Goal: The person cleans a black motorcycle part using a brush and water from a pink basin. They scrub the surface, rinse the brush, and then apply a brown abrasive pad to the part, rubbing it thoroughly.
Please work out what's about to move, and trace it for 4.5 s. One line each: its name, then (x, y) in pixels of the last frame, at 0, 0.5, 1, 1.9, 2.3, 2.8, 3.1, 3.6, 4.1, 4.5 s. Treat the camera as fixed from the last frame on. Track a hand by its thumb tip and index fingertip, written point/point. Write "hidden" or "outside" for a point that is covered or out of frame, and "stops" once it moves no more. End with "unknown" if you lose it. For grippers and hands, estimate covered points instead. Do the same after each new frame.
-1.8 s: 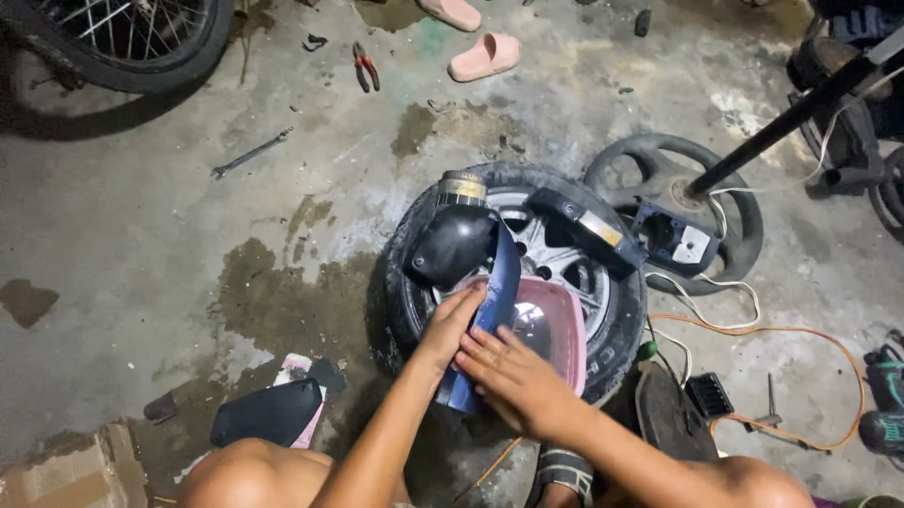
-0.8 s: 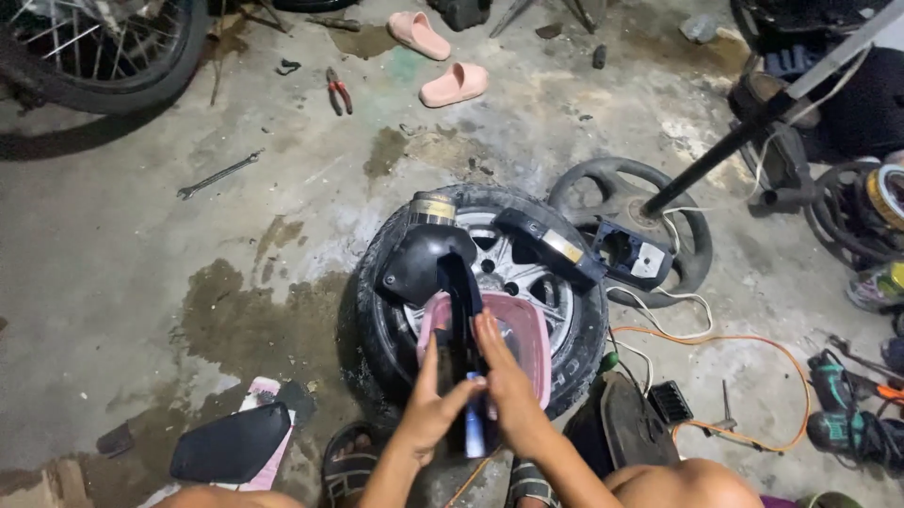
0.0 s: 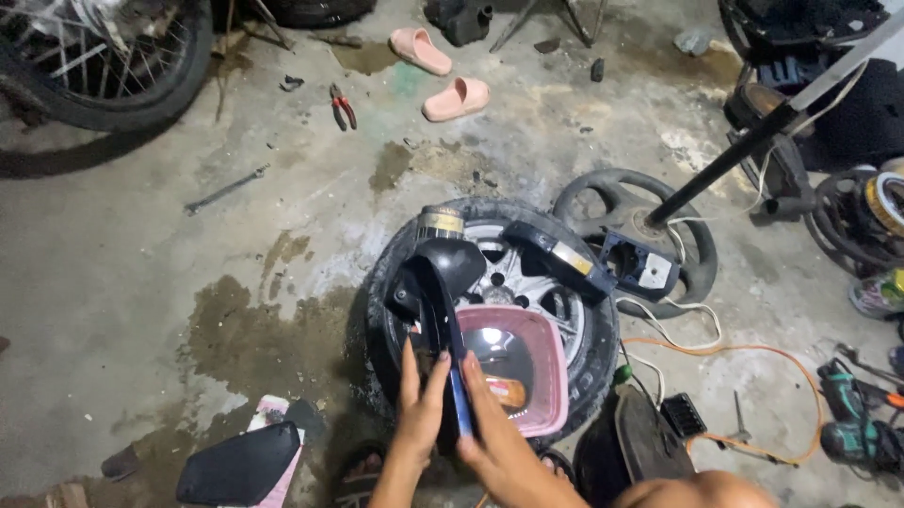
dark blue-black curved motorcycle cover: (439, 343) (470, 354) (474, 355) (460, 349) (485, 367) (474, 361) (485, 373) (452, 350) (480, 369) (484, 366)
left hand: (453, 362)/(419, 334) (478, 380)/(442, 347) (471, 372)/(444, 343) (471, 370)/(438, 329) (483, 383)/(452, 348) (476, 378)/(445, 352) (485, 385)/(457, 348) (457, 364)/(425, 342) (479, 379)/(460, 337) (482, 377)/(456, 328)
right hand: (466, 428)/(471, 357) (483, 413)/(491, 348) (482, 430)/(489, 358) (478, 439)/(486, 366) (492, 435)/(495, 354) (488, 444)/(488, 363) (496, 425)/(496, 354) (471, 466)/(473, 378) (490, 419)/(495, 354) (495, 422)/(500, 352)

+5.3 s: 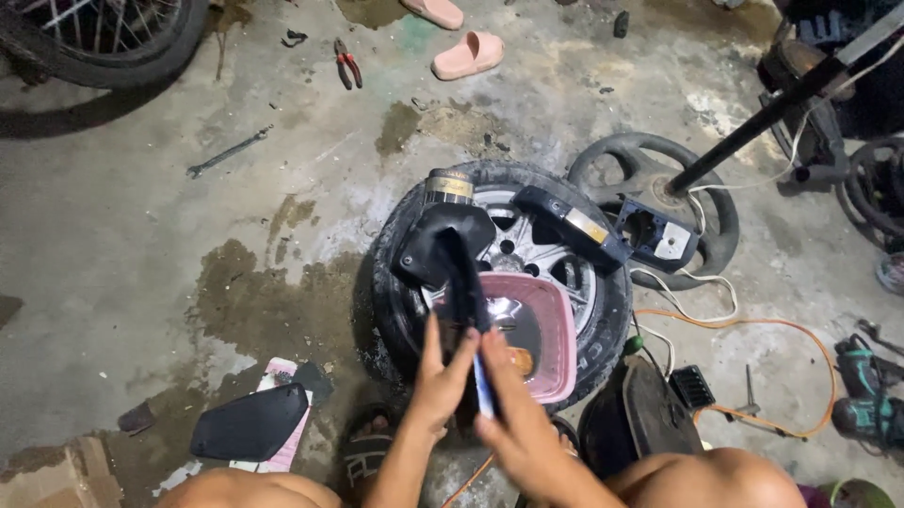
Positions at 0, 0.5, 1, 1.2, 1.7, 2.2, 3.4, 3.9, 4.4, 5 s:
dark blue-black curved motorcycle cover: (466, 322) (453, 313) (453, 313) (454, 313) (448, 304) (447, 307) (455, 309) (466, 317) (441, 300) (451, 296)
left hand: (473, 336)/(438, 307) (455, 323)/(431, 302) (440, 319)/(419, 303) (444, 323)/(422, 300) (445, 323)/(421, 296) (455, 328)/(426, 305) (453, 330)/(435, 296) (445, 326)/(435, 298) (428, 322)/(417, 302) (434, 319)/(427, 291)
right hand: (482, 416)/(489, 339) (473, 414)/(481, 338) (461, 415)/(478, 338) (461, 416)/(475, 341) (482, 393)/(471, 351) (481, 397)/(479, 343) (497, 391)/(484, 354) (503, 384)/(488, 349) (488, 398)/(470, 366) (468, 407)/(468, 365)

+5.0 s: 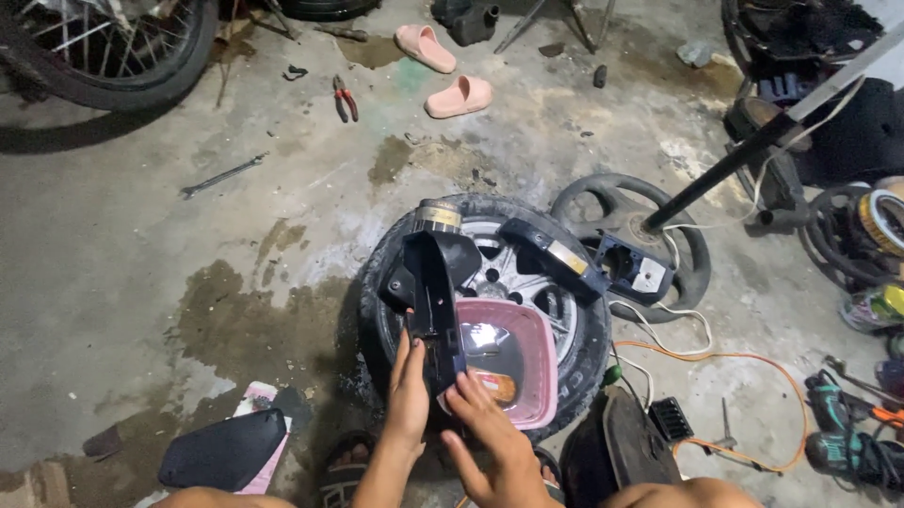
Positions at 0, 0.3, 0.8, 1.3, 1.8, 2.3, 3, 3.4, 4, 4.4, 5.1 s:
dark blue-black curved motorcycle cover: (436, 322) (437, 327) (445, 331) (438, 328) (437, 327) (443, 326) (479, 282) (476, 293) (485, 296) (502, 319) (517, 337)
left hand: (419, 344)/(413, 316) (417, 347)/(409, 326) (424, 350)/(419, 326) (420, 352)/(414, 329) (421, 347)/(414, 333) (427, 344)/(418, 322) (460, 294)/(446, 277) (456, 295)/(440, 281) (459, 291)/(456, 281) (484, 314)/(497, 310) (524, 309)/(535, 346)
right hand: (450, 431)/(451, 388) (462, 422)/(455, 389) (481, 409)/(473, 395) (473, 428)/(457, 401) (460, 432)/(451, 400) (467, 422)/(453, 403) (515, 387)/(502, 359) (514, 353)/(496, 331) (555, 335)/(543, 312) (522, 359)/(499, 348) (541, 358)/(520, 342)

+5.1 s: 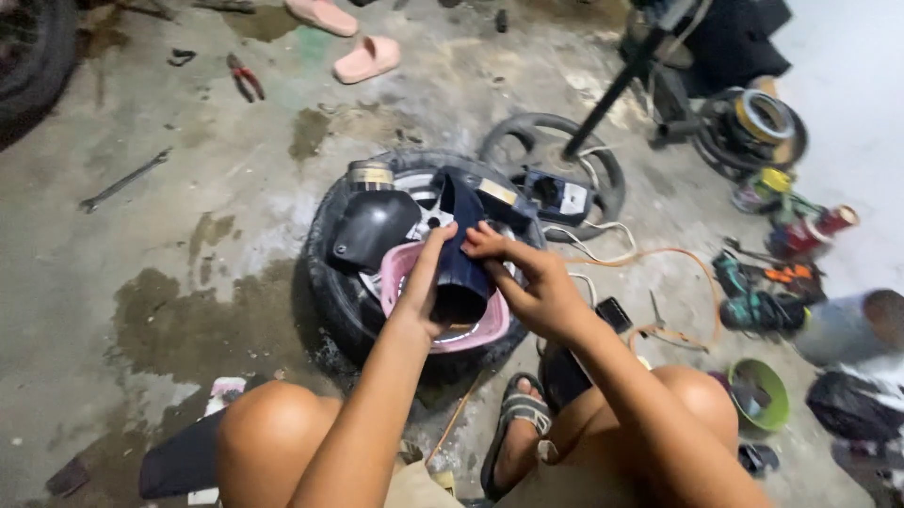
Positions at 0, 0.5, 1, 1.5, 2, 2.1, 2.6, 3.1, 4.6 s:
dark blue-black curved motorcycle cover: (460, 254) (465, 264) (455, 289) (479, 298) (466, 296) (475, 306) (462, 321) (452, 310) (448, 321)
left hand: (461, 227)/(478, 260) (471, 229)/(490, 255) (451, 255)/(478, 273) (496, 276)/(472, 284) (461, 281)/(465, 281) (471, 290)/(473, 283) (454, 299)/(476, 312) (451, 359)/(434, 304) (430, 370)/(424, 321)
right hand: (485, 268)/(464, 257) (489, 278)/(470, 266) (479, 296)/(462, 284) (503, 335)/(493, 318) (499, 328)/(486, 305) (505, 333)/(493, 308) (504, 351)/(485, 343) (475, 352)/(464, 342) (467, 359)/(448, 346)

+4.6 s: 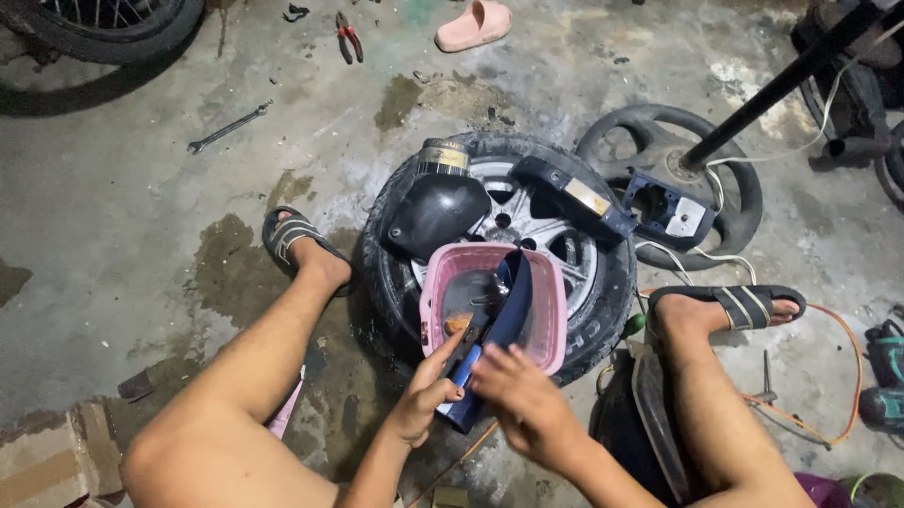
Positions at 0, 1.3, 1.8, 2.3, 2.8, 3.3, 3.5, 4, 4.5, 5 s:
dark blue-black curved motorcycle cover: (492, 339) (502, 358) (492, 347) (489, 342) (487, 335) (484, 326) (479, 321) (476, 317) (481, 324) (488, 327)
left hand: (458, 391)/(466, 332) (461, 409)/(475, 344) (460, 373)/(468, 339) (464, 363)/(465, 336) (464, 363)/(455, 329) (461, 357)/(448, 323) (464, 357)/(447, 321) (465, 359)/(448, 327) (457, 356)/(450, 325) (458, 357)/(460, 329)
right hand: (500, 394)/(480, 376) (512, 395)/(501, 384) (507, 383)/(492, 360) (495, 405)/(482, 385) (501, 406)/(483, 380) (495, 441)/(467, 419) (493, 437)/(466, 424) (482, 438)/(459, 426) (493, 413)/(474, 406) (502, 423)/(473, 417)

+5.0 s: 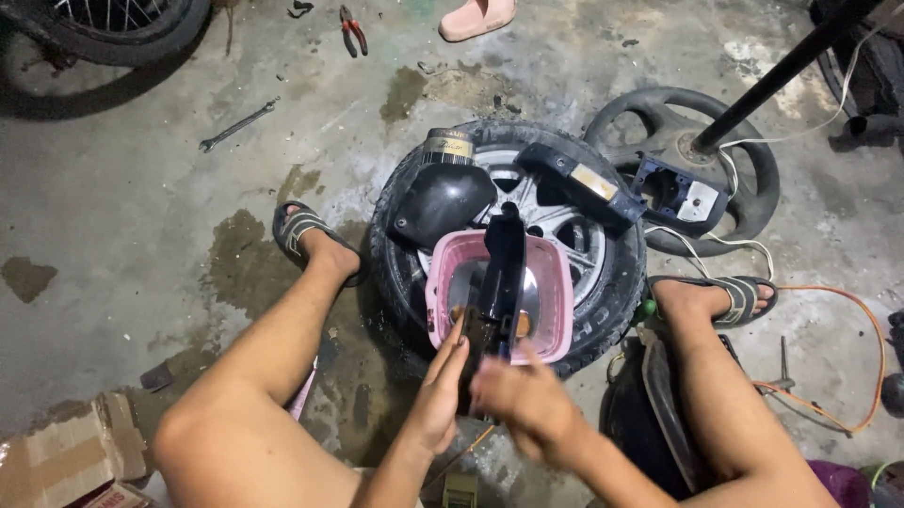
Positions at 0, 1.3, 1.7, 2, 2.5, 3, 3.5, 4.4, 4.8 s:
right hand: (508, 403)/(479, 397) (490, 407)/(472, 398) (485, 410)/(462, 410) (483, 416)/(461, 412) (485, 413)/(468, 401) (498, 401)/(479, 397) (493, 435)/(467, 426) (499, 419)/(464, 421) (531, 394)/(510, 387)

